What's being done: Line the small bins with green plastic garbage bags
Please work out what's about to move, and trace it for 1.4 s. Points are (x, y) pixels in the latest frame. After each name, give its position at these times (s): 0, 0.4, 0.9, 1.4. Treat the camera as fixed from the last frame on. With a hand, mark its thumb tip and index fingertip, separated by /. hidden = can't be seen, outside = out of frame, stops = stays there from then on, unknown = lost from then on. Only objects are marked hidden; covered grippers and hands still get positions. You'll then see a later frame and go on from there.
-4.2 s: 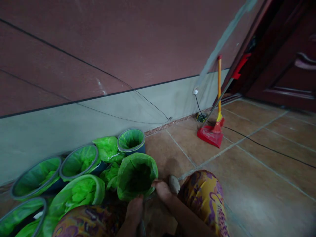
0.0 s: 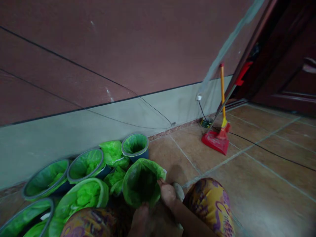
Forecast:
right hand: (163, 189)/(157, 184) (162, 189)/(157, 186) (162, 177)/(162, 175) (158, 170)/(162, 165)

